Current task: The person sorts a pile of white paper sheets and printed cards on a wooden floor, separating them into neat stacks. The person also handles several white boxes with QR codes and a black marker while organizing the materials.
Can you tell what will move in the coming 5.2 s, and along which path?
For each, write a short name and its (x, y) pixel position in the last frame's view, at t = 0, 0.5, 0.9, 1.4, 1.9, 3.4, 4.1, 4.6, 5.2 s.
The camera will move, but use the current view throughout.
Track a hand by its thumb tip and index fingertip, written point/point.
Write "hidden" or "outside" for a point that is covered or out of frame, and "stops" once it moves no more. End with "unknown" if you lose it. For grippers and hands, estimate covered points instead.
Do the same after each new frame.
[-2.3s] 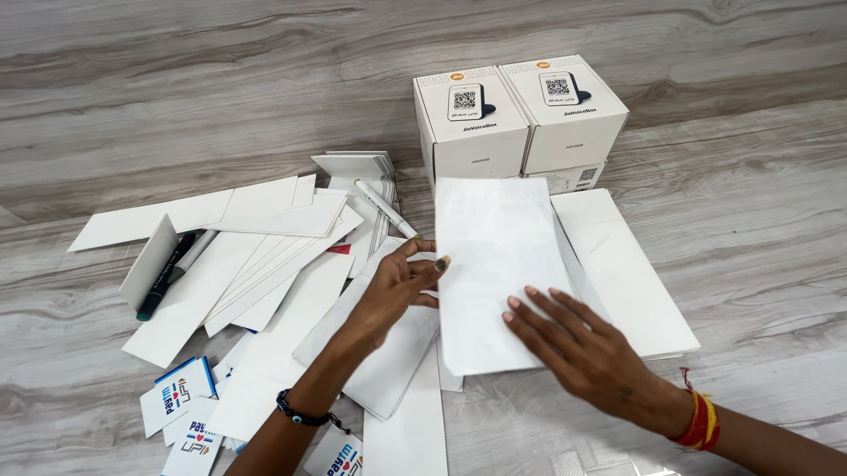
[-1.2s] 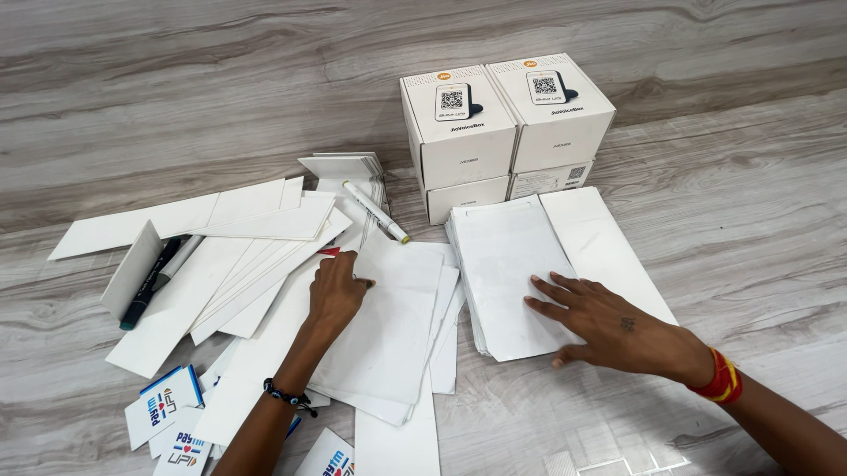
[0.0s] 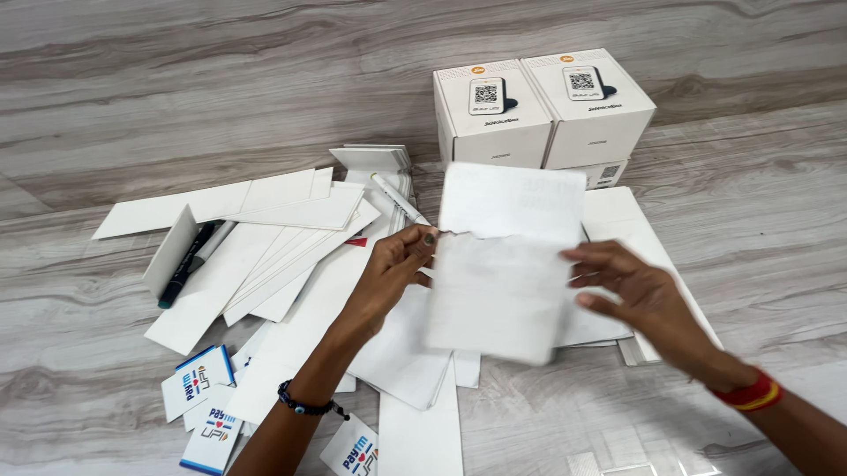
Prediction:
torn white paper sheet: (504, 262) (563, 270) (553, 271) (551, 272) hidden hidden hidden hidden hidden
white paper sheet: (404, 337) (404, 337) (402, 318) (384, 273) (471, 294) (543, 285) (541, 288) (534, 288) (534, 277)
white sheet with handwriting: hidden hidden hidden hidden (405, 293) (405, 293) (411, 297) (393, 275) (398, 262)
left hand: (432, 239)/(445, 245) (412, 302)/(376, 265) (399, 286)/(374, 272) (375, 271)/(362, 230) (455, 260)/(457, 269) (395, 289)/(377, 262) (373, 262)/(376, 242) (350, 244)/(353, 236) (368, 225)/(374, 216)
right hand: (579, 304)/(566, 264) (598, 279)/(598, 232) (582, 294)/(587, 246) (578, 297)/(577, 251) (561, 332)/(541, 301) (563, 309)/(557, 263) (559, 309)/(557, 262) (541, 368)/(517, 316) (541, 351)/(528, 301)

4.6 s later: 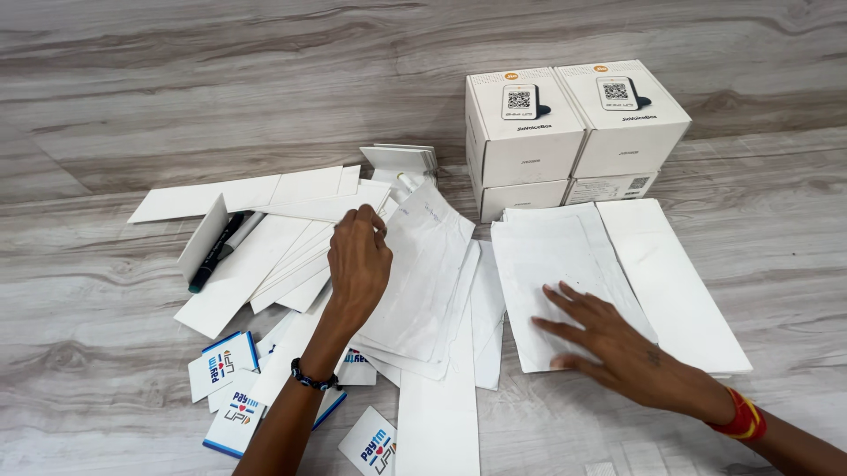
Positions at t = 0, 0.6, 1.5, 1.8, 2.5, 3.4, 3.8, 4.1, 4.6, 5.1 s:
white sheet with handwriting: (418, 271) (422, 259) (565, 267) (570, 277) (562, 277) hidden hidden hidden hidden hidden
white paper sheet: hidden hidden (413, 298) (413, 298) (424, 284) (577, 273) (568, 280) stops
long white card strip: (439, 403) (439, 403) (439, 403) (439, 403) (439, 403) (439, 403) (439, 403) (439, 403) (440, 377) (462, 375)
left hand: (373, 240)/(375, 232) (391, 222)/(396, 214) (464, 280)/(451, 250) (412, 278)/(384, 233) (394, 243)/(393, 236) (504, 255)/(482, 234) (522, 257)/(496, 247) (525, 261)/(503, 238) (433, 321)/(422, 268) (448, 281)/(439, 260)
right hand: (558, 372)/(535, 320) (559, 356)/(546, 305) (608, 288)/(600, 256) (604, 302)/(609, 272) (584, 312)/(589, 260) (632, 331)/(573, 286) (607, 349)/(550, 314) (594, 394)/(548, 321) (578, 369)/(542, 303) (555, 378)/(536, 352)

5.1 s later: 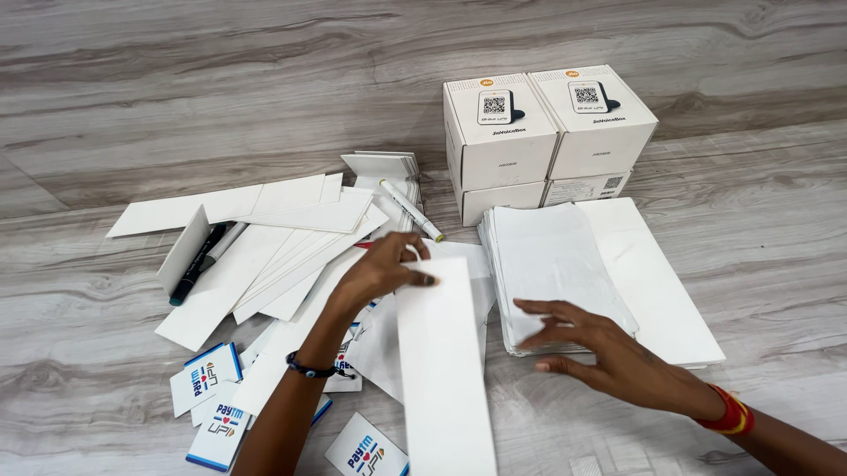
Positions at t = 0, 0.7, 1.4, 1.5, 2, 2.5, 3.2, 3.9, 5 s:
long white card strip: (445, 370) (616, 266) (682, 267) (665, 276) (645, 281) stops
white paper sheet: (381, 346) (381, 346) (419, 326) (420, 325) (440, 307) (576, 265) (569, 274) (553, 277) hidden
white paper sheet: hidden (474, 330) (474, 330) (474, 330) (474, 330) (474, 330) (474, 330) (438, 320) (485, 264)
left hand: (435, 283)/(425, 263) (433, 283)/(408, 254) (422, 293)/(405, 269) (420, 289)/(406, 268) (405, 251)/(397, 257) (521, 228)/(514, 235) (592, 356)/(587, 293) (435, 296)/(399, 265) (446, 244)/(442, 237)
right hand: (540, 373)/(522, 349) (639, 288)/(628, 275) (686, 280)/(698, 264) (677, 285)/(688, 272) (655, 291)/(669, 279) (659, 289)/(672, 276) (612, 286)/(610, 254) (553, 342)/(538, 297) (563, 310)/(557, 293)

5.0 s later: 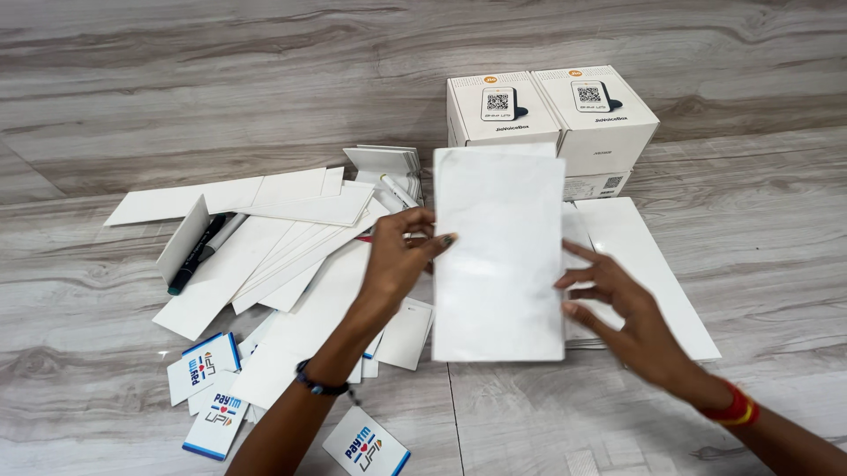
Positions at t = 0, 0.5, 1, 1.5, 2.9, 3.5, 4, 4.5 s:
white paper sheet: (499, 254) (543, 275) (545, 279) (550, 273) stops
long white card strip: hidden hidden hidden hidden (542, 285) (669, 278) (643, 282) (641, 282)
left hand: (450, 239)/(446, 232) (504, 248)/(482, 218) (533, 280)/(483, 240) (520, 260)/(491, 219) (602, 376)/(598, 345) (594, 366)/(598, 302) (584, 355)/(592, 305) (485, 292)/(473, 247)
right hand: (566, 307)/(559, 289) (577, 294)/(578, 260) (566, 354)/(545, 285) (565, 355)/(536, 299) (606, 272)/(576, 252) (690, 283)/(699, 247) (655, 285)/(664, 255) (627, 277)/(638, 235)

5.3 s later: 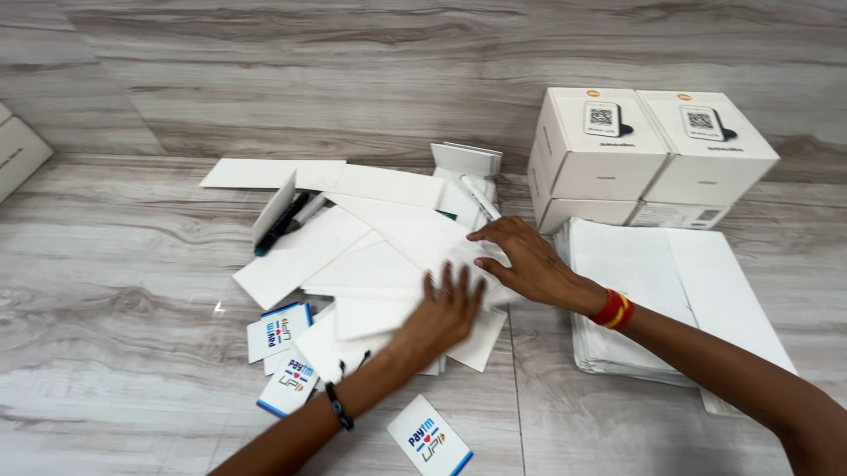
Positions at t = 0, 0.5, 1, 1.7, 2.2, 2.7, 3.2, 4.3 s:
long white card strip: (274, 173) (274, 173) (274, 173) (274, 173) (274, 173) (274, 173) (264, 193) (756, 294)
long white card strip: (410, 317) (431, 358) (431, 358) (431, 358) (431, 358) (431, 358) (431, 358) hidden
bunch of white card strips: (377, 271) (413, 311) (413, 311) (413, 311) (413, 311) (413, 311) (413, 311) hidden
long white card strip: (417, 238) (471, 295) (471, 295) (471, 295) hidden hidden hidden hidden
stack of white QR code stands: (275, 209) (275, 209) (287, 221) (308, 141) (468, 119) (454, 282) (455, 297) (455, 297)
left hand: (451, 304)/(481, 278) (318, 234)/(306, 210) (277, 248)/(273, 226) (307, 176)/(340, 161) (455, 165)/(469, 149) (415, 212)/(421, 208) (314, 222)/(317, 205) (524, 271)/(526, 241)
right hand: (476, 262)/(473, 237) (407, 249)/(416, 200) (415, 268)/(433, 231) (487, 239)/(498, 224) (504, 279)/(493, 268) (550, 344)/(511, 311) (530, 332)/(508, 301) (767, 311)/(781, 271)

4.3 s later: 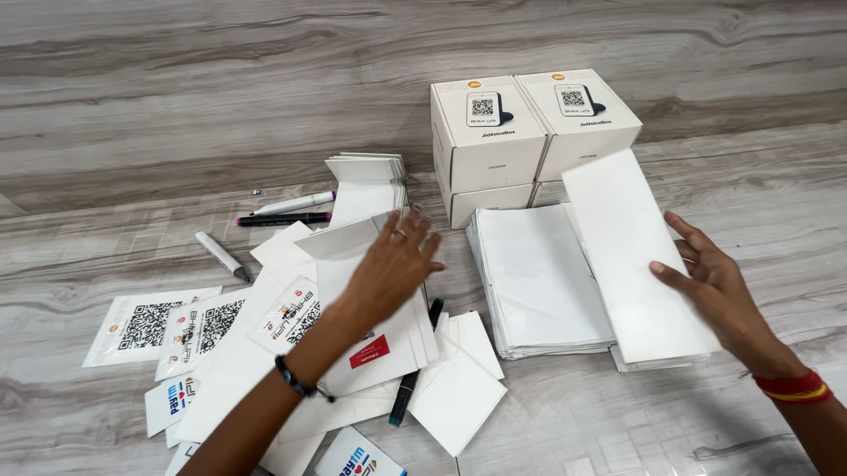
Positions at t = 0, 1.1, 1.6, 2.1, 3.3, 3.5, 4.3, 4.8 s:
long white card strip: (638, 258) (625, 281) stops
stack of white QR code stands: (371, 307) (371, 307) (371, 307) (328, 334) (321, 327) (301, 343) (320, 334) (327, 342)
white QR code stand: hidden hidden hidden hidden hidden (371, 278) (416, 232) (411, 220)
stack of white folded stands: (367, 189) (341, 199) (290, 219) stops
white marker with purple end: (294, 204) (294, 204) (247, 211) (239, 214) stops
black marker with magenta ends: (285, 218) (285, 218) (246, 226) (229, 224) stops
left hand: (438, 267)/(437, 237) (357, 225)/(374, 192) (314, 250)/(321, 222) (272, 243)/(268, 243) (286, 263)/(287, 233) (293, 248)/(299, 226) (292, 263)/(294, 262) (296, 272)/(292, 245)
right hand: (655, 268)/(663, 230) (635, 281)/(640, 252) (634, 276)/(645, 243) (473, 343)/(458, 306) (398, 403)/(384, 362) (406, 393)/(378, 360) (432, 276)/(397, 254) (423, 274)/(399, 247)

